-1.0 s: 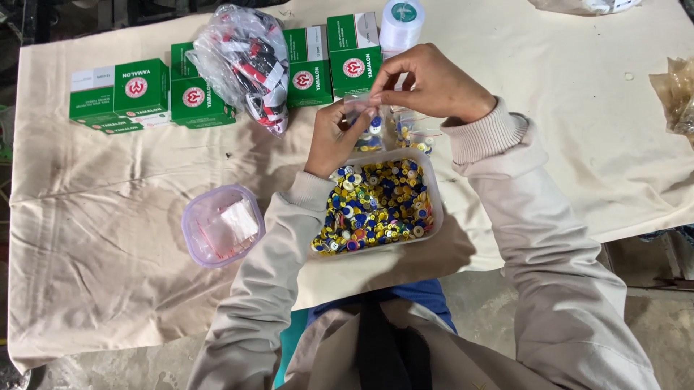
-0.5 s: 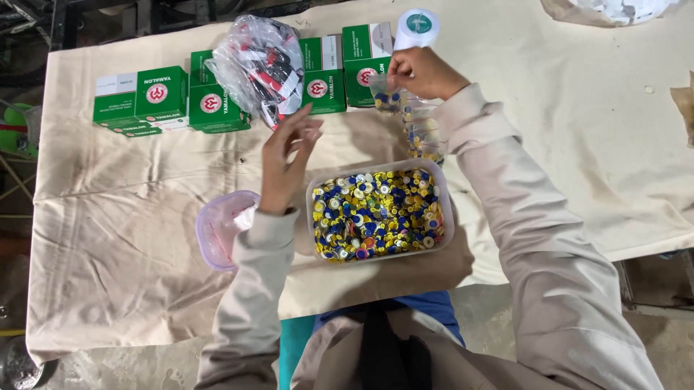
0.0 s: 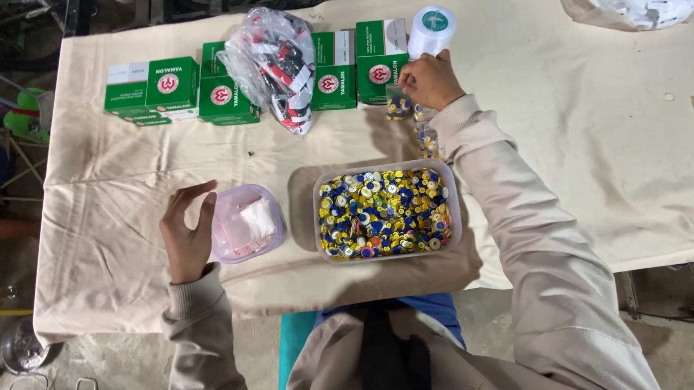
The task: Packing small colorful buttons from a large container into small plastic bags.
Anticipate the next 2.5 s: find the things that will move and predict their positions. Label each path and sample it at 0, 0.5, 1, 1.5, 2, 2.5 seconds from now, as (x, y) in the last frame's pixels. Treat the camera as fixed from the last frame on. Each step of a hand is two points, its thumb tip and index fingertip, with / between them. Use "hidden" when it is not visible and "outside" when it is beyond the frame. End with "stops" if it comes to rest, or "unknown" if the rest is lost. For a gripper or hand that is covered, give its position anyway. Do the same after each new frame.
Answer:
small empty clear zip bag: hidden hidden (319, 213) (365, 204) (385, 216) (376, 200)
left hand: (211, 194)/(214, 186) (238, 226)/(231, 225) (308, 218)/(305, 215) (355, 221)/(309, 207) (376, 238)/(379, 244) (376, 227)/(377, 229)
right hand: (403, 90)/(402, 87) (403, 85)/(408, 74) (376, 219)/(362, 205) (387, 222)/(386, 223) (381, 237)/(391, 245) (391, 213)/(392, 224)

